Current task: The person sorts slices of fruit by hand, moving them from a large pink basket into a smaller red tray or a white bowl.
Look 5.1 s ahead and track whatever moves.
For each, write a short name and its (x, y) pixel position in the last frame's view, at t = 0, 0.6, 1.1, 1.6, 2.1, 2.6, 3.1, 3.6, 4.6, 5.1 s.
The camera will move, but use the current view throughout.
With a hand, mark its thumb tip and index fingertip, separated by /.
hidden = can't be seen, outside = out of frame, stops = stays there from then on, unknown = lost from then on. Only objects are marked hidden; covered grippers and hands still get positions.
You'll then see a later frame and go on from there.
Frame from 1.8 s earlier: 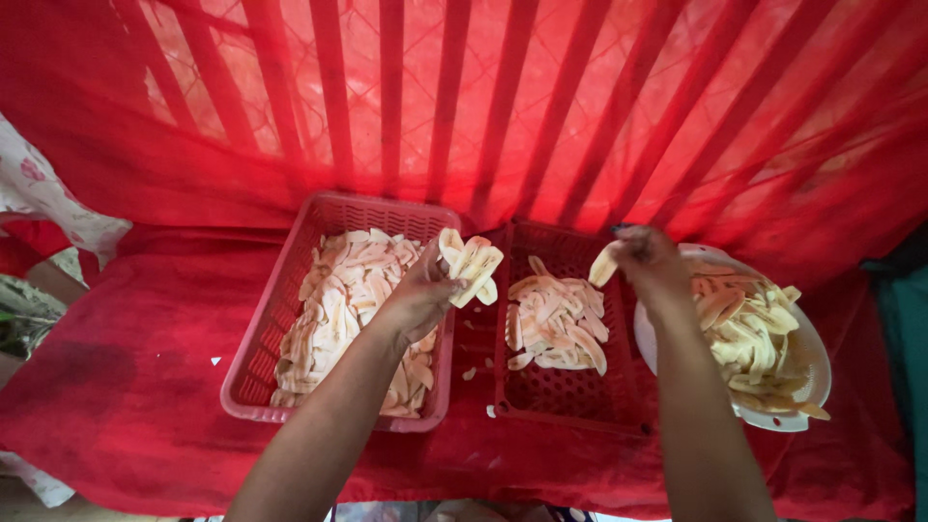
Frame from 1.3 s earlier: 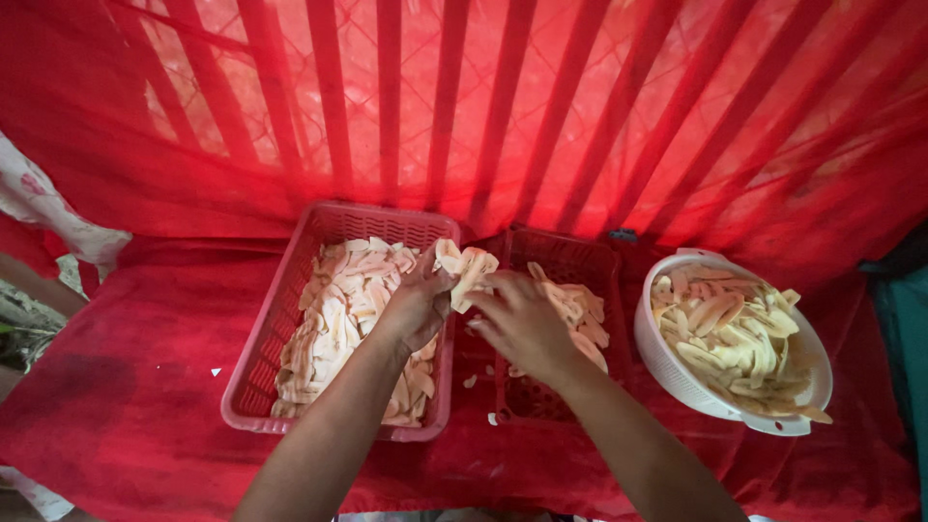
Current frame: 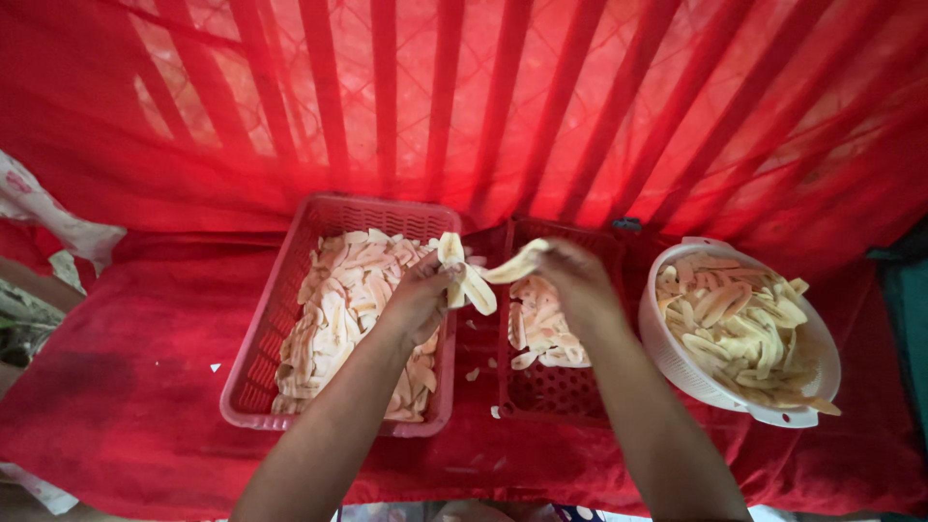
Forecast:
bunch of banana slices: (464, 276) (465, 271) (450, 268) (473, 275) (480, 283) (508, 295) hidden hidden hidden hidden
left hand: (458, 268)/(468, 256) (459, 268)/(465, 251) (440, 258)/(454, 250) (476, 292)/(483, 259) (484, 295)/(491, 278) (510, 326)/(514, 271) (387, 301)/(411, 268) (376, 305)/(399, 289) (462, 246)/(480, 219) (473, 276)/(490, 239)
right hand: (535, 254)/(528, 250) (526, 274)/(525, 259) (541, 288)/(531, 277) (497, 288)/(495, 271) (517, 288)/(506, 278) (539, 300)/(536, 287) (574, 294)/(572, 288) (556, 307)/(553, 300) (488, 289)/(496, 265) (570, 268)/(565, 253)

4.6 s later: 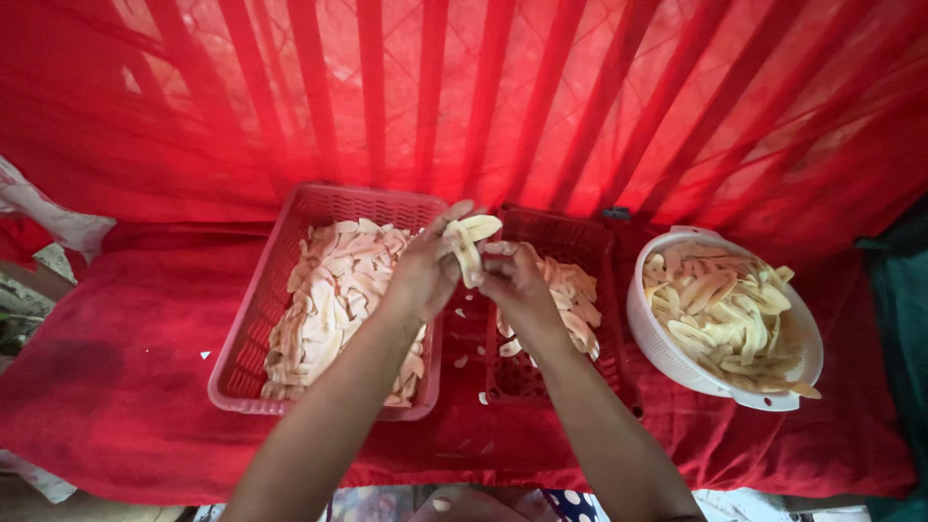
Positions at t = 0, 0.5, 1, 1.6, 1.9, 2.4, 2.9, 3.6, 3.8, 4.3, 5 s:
bunch of banana slices: hidden hidden hidden hidden (358, 213) (484, 240) (497, 259) (500, 258) (504, 265) (498, 253) hidden
banana slice: hidden (540, 256) (520, 280) hidden hidden hidden hidden hidden hidden hidden hidden
left hand: (452, 233)/(471, 206) (463, 264)/(481, 226) (469, 294)/(472, 243) (363, 250)/(363, 246) (360, 217)/(359, 216) (475, 245)/(489, 232) (487, 258)/(501, 230) (492, 265)/(502, 233) (495, 265)/(506, 237) (486, 256)/(498, 241) (457, 246)/(453, 232)
right hand: (478, 276)/(486, 253) (562, 257)/(557, 241) (544, 281)/(539, 270) (560, 282)/(556, 276) (548, 283)/(543, 279) (490, 250)/(504, 213) (560, 242)/(556, 222) (572, 231)/(576, 223) (514, 256)/(514, 237) (559, 237)/(552, 230) (544, 235)/(540, 241)

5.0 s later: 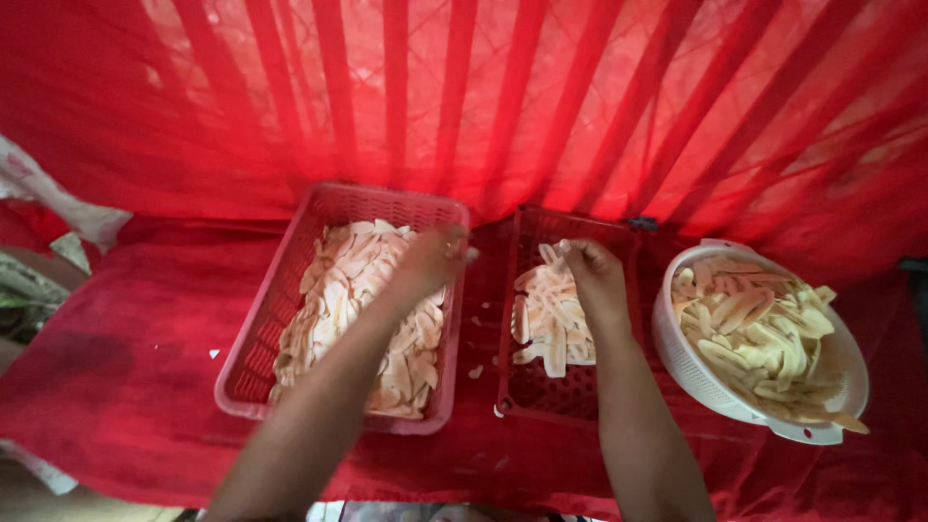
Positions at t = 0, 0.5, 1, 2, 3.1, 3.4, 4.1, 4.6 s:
bunch of banana slices: hidden hidden hidden (485, 229) (525, 245) (525, 249) (540, 269) (517, 254)
left hand: (474, 251)/(470, 236) (370, 298)/(344, 285) (339, 288)/(338, 273) (474, 220)/(486, 213) (537, 269)/(512, 219) (535, 272)/(510, 221) (528, 250)/(541, 256) (493, 233)/(507, 236)
right hand: (563, 243)/(557, 249) (557, 247)/(554, 241) (554, 251)/(551, 244) (575, 255)/(570, 239) (616, 235)/(622, 226) (608, 234)/(601, 225) (557, 254)/(554, 242) (582, 248)/(582, 247)

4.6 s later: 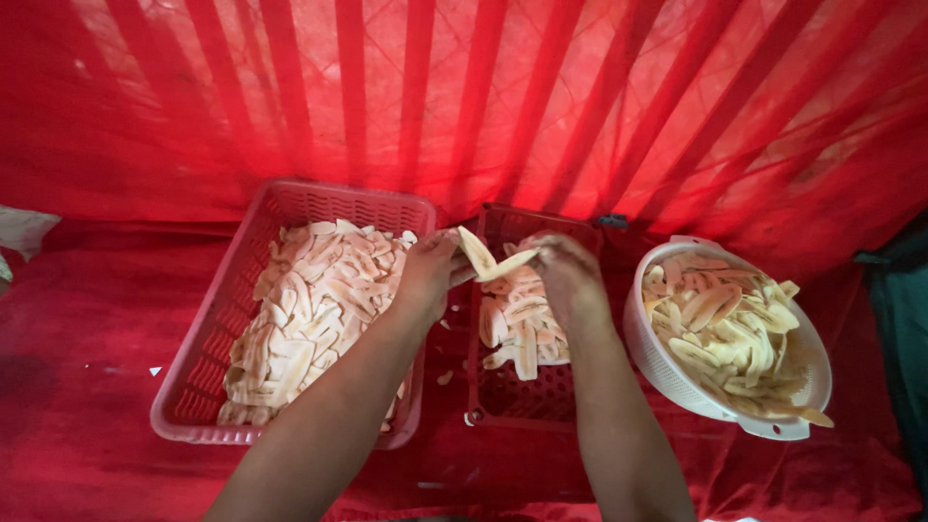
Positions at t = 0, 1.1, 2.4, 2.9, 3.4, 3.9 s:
bunch of banana slices: hidden hidden (323, 237) (492, 279) (491, 289) hidden
left hand: (455, 235)/(470, 238) (292, 307)/(331, 282) (325, 236)/(331, 219) (496, 285)/(501, 278) (496, 288)/(484, 223) (352, 302)/(380, 266)
right hand: (541, 247)/(541, 246) (558, 231)/(555, 229) (532, 243)/(528, 238) (512, 257)/(509, 235) (501, 275)/(499, 256) (551, 256)/(551, 233)

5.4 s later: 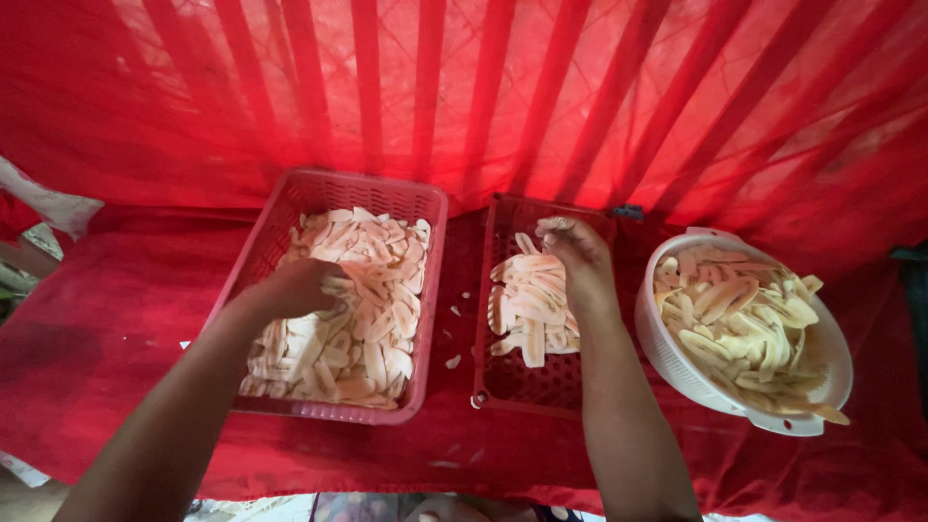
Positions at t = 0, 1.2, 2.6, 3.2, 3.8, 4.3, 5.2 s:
bunch of banana slices: (334, 294) (504, 284) (500, 267) (485, 251) (518, 225) (497, 230) (513, 247)
left hand: (341, 306)/(346, 276) (514, 257)/(517, 251) (501, 237)/(501, 239) (485, 220)/(483, 219) (504, 228)/(517, 220) (481, 218)/(494, 214) (509, 236)/(506, 235)
right hand: (549, 238)/(548, 226) (568, 229)/(568, 217) (514, 256)/(513, 237) (534, 244)/(530, 238) (523, 247)/(528, 234) (574, 226)/(565, 228) (553, 231)/(554, 216)

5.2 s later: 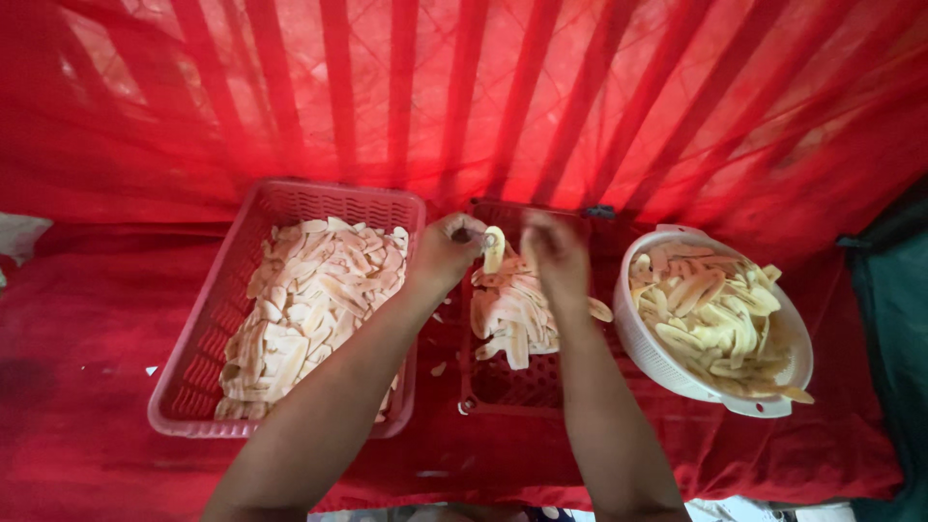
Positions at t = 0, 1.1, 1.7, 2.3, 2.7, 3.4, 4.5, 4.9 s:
bunch of banana slices: hidden hidden hidden (319, 350) (322, 299) (468, 241) (466, 240) (458, 225)
left hand: (488, 238)/(485, 236) (298, 327)/(304, 309) (268, 352)/(300, 322) (315, 367)/(320, 333) (322, 302)/(311, 268) (464, 238)/(475, 224) (459, 229)/(465, 225) (443, 216)/(450, 212)
right hand: (530, 231)/(531, 217) (586, 315)/(585, 302) (587, 312)/(586, 306) (477, 283)/(482, 266) (453, 275)/(447, 260) (508, 238)/(499, 234) (496, 253)/(499, 241) (543, 230)/(547, 222)

